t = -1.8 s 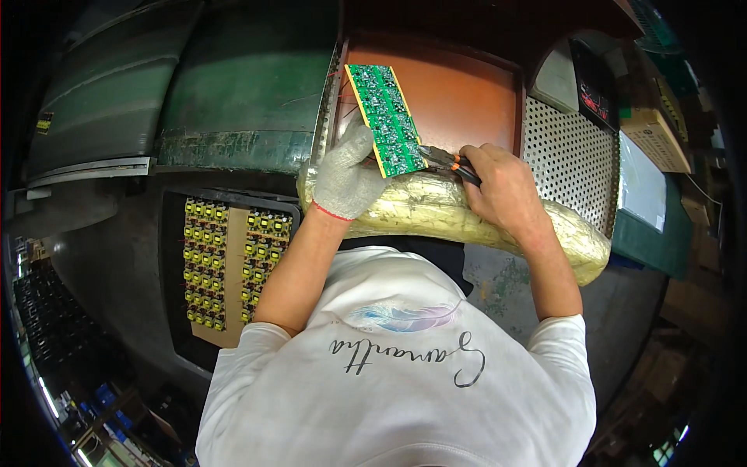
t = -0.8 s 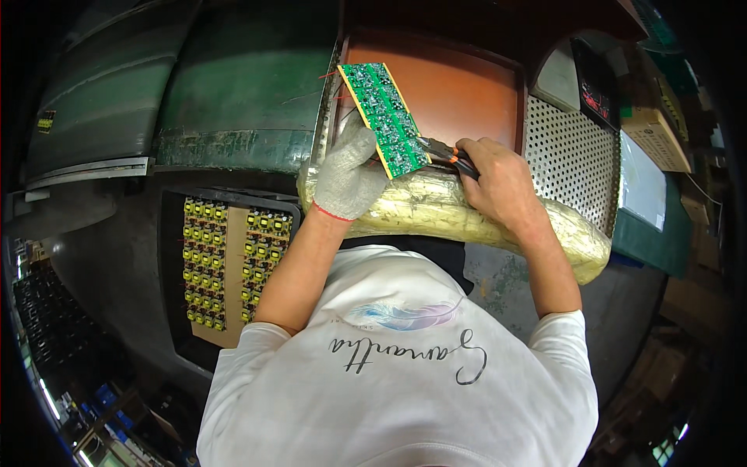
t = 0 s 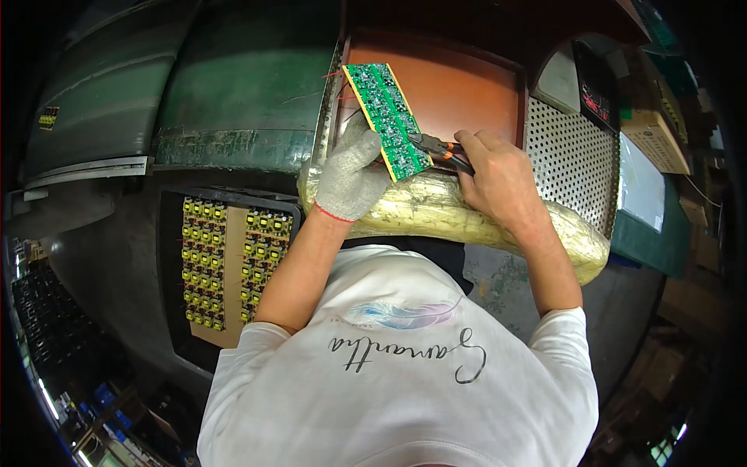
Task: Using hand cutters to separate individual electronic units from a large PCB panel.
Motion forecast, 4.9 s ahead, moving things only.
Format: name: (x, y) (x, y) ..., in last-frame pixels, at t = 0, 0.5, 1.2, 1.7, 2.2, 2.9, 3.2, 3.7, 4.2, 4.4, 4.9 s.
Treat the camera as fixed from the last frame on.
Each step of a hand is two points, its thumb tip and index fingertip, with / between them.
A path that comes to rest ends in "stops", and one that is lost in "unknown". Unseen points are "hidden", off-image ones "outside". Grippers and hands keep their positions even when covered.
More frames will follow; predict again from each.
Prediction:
green circuit board panel with yellow components: (388, 120) (389, 122) (390, 122) (390, 123) (391, 125) (394, 126) (396, 125) (396, 129) (399, 131) stops
hand cutters with black and orange handles: (446, 151) (447, 137) (446, 139) (446, 137) (449, 138) (443, 119) (440, 119) (447, 117) (442, 99) stops
left hand: (376, 131)/(389, 104) (375, 132)/(389, 106) (380, 133)/(395, 108) (384, 135)/(398, 109) (379, 137)/(396, 108) (387, 137)/(401, 107) (394, 137)/(408, 103) (386, 143)/(403, 107) (391, 149)/(405, 109) (394, 150)/(408, 109) (393, 154)/(405, 107)
right hand: (468, 166)/(463, 142) (466, 151)/(465, 134) (463, 152)/(465, 143) (464, 156)/(461, 134) (465, 152)/(465, 138) (459, 136)/(457, 120) (458, 137)/(456, 120) (462, 127)/(461, 113) (459, 113)/(460, 103) (455, 113)/(456, 105) (459, 113)/(456, 93)

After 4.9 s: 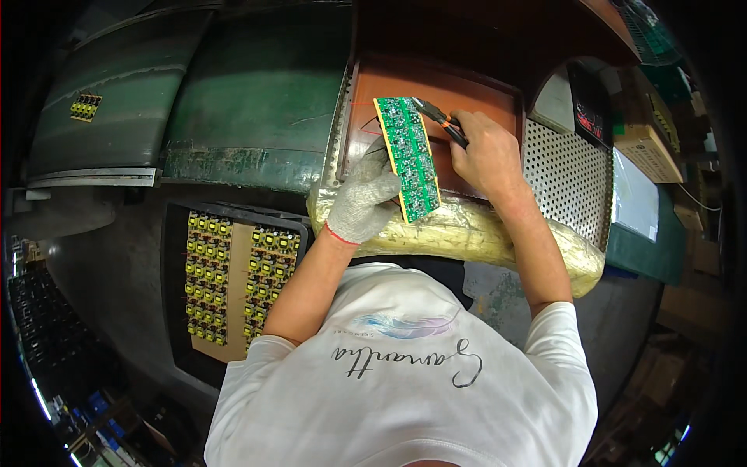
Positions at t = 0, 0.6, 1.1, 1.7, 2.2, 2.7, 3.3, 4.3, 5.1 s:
green circuit board panel with yellow components: (409, 158) (306, 173) (183, 343) (204, 337) (203, 335) hidden hidden (211, 350) hidden
hand cutters with black and orange handles: (445, 121) (486, 125) (490, 106) (491, 105) (488, 115) (474, 117) (470, 113) (487, 108) (485, 108)
brown cardboard sheet: hidden hidden hidden hidden hidden hidden hidden (107, 267) (239, 297)
left hand: (401, 178)/(410, 132) (299, 195)/(316, 137) (198, 337)/(185, 340) (217, 342)/(207, 346) (230, 341)/(205, 340) (166, 281)/(149, 276) unknown
right hand: (461, 137)/(458, 118) (481, 122)/(484, 106) (482, 112)/(486, 101) (481, 112)/(488, 101) (476, 120)/(478, 113) (471, 126)/(472, 122) (467, 124)/(468, 119) (477, 117)/(477, 109) (476, 117)/(477, 109)

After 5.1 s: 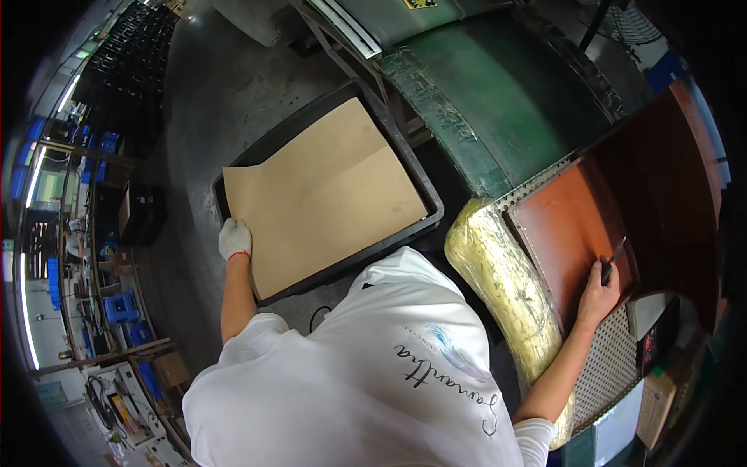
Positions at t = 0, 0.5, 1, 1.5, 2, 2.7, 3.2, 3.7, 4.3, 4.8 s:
green circuit board panel with yellow components: (419, 2) (419, 2) (419, 2) outside (409, 16) (483, 45) (545, 219) stops
hand cutters with black and orange handles: (609, 264) (608, 263) (606, 267) (609, 273) (596, 248) (599, 262) (582, 281) (550, 295) (555, 289) (556, 291)
brown cardboard sheet: (321, 198) (332, 185) (340, 178) (374, 188) stops
left hand: (242, 220)/(235, 225) (358, 211)/(349, 176) (386, 182)/(384, 155) (457, 13)/outside (433, 3)/outside (488, 34)/(508, 40) (542, 197)/(564, 210) (543, 200)/(565, 214) (544, 210)/(561, 217) (544, 221)/(561, 216)
right hand: (600, 263)/(604, 259) (599, 264)/(602, 261) (597, 267)/(599, 264) (599, 269)/(599, 265) (590, 255)/(594, 251) (590, 265)/(593, 261) (575, 289)/(583, 284) (550, 313)/(562, 297) (555, 309)/(566, 295) (555, 313)/(568, 299)

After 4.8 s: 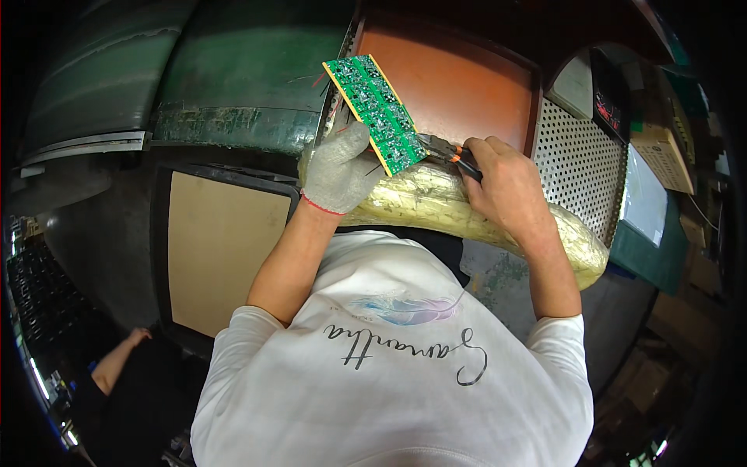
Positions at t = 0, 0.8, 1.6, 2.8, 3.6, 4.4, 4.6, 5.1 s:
green circuit board panel with yellow components: (375, 113) (378, 117) (380, 118) (382, 119) (388, 122) (390, 127) (381, 126) (211, 212)
hand cutters with black and orange handles: (453, 155) (452, 155) (446, 135) (445, 131) (436, 114) (440, 93) (444, 83) (460, 77)
left hand: (361, 120)/(380, 94) (355, 121)/(389, 99) (357, 125)/(385, 98) (360, 130)/(391, 101) (383, 139)/(394, 94) (375, 139)/(394, 97) (366, 139)/(383, 93) (218, 207)/(218, 194)
right hand: (473, 174)/(473, 150) (470, 167)/(466, 147) (466, 149)/(465, 135) (461, 143)/(459, 128) (456, 132)/(454, 115) (460, 110)/(455, 87) (458, 98)/(457, 77) (462, 87)/(464, 73)

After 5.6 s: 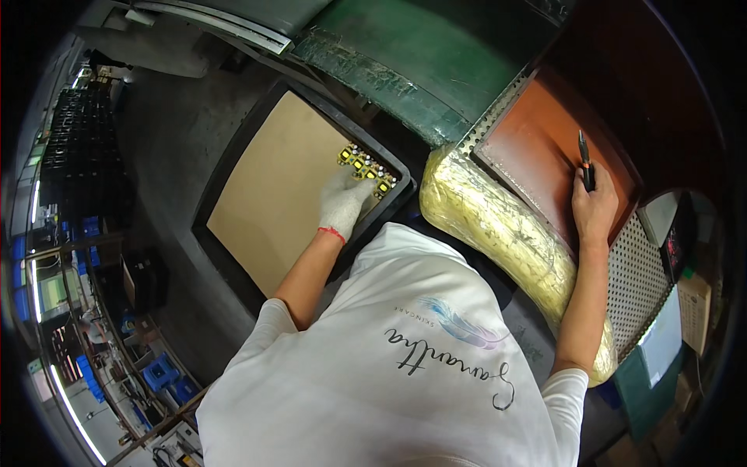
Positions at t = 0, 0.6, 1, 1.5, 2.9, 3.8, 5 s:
hand cutters with black and orange handles: (586, 163) (589, 167) (588, 167) (589, 170) (602, 155) (595, 140) (659, 202)
left hand: (368, 181)/(343, 164) (361, 171)/(340, 142) (324, 136)/(307, 113) (308, 134)/(293, 114) (227, 204)/(217, 195) (267, 145)/(259, 130) (547, 58)/(551, 57)
right hand: (582, 170)/(589, 160) (583, 173)/(590, 163) (584, 172)/(591, 163) (586, 173)/(591, 169) (596, 160)/(600, 156) (589, 151)/(589, 148) (648, 184)/(646, 178)

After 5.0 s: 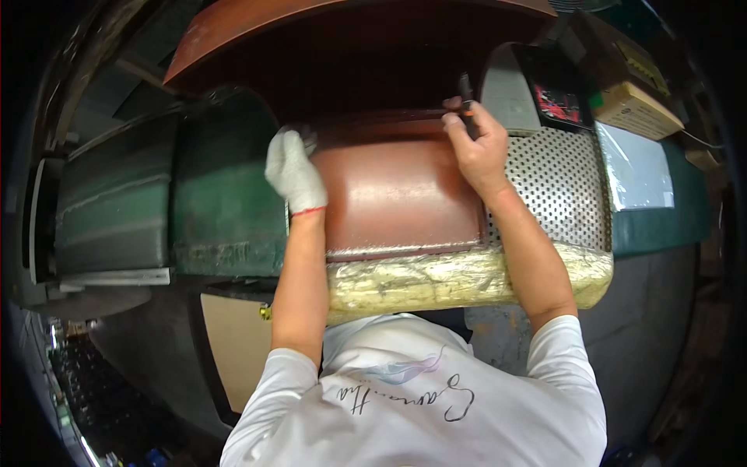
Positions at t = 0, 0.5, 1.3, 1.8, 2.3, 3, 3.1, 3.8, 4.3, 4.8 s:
hand cutters with black and orange handles: (468, 110) (415, 121) (433, 108) (433, 112) (428, 122) (418, 124) stops
left hand: (283, 138)/(289, 129) (277, 147)/(283, 138) (336, 162)/(325, 143) (314, 150)/(316, 148) (301, 148)/(316, 169) (271, 150)/(289, 173) (274, 150)/(289, 173) (306, 155)/(309, 152) (308, 153)/(315, 144) (317, 148)/(329, 147)
right hand: (439, 116)/(437, 112) (418, 130)/(420, 118) (428, 118)/(428, 111) (426, 120)/(427, 113) (423, 128)/(427, 116) (420, 135)/(423, 119) stops

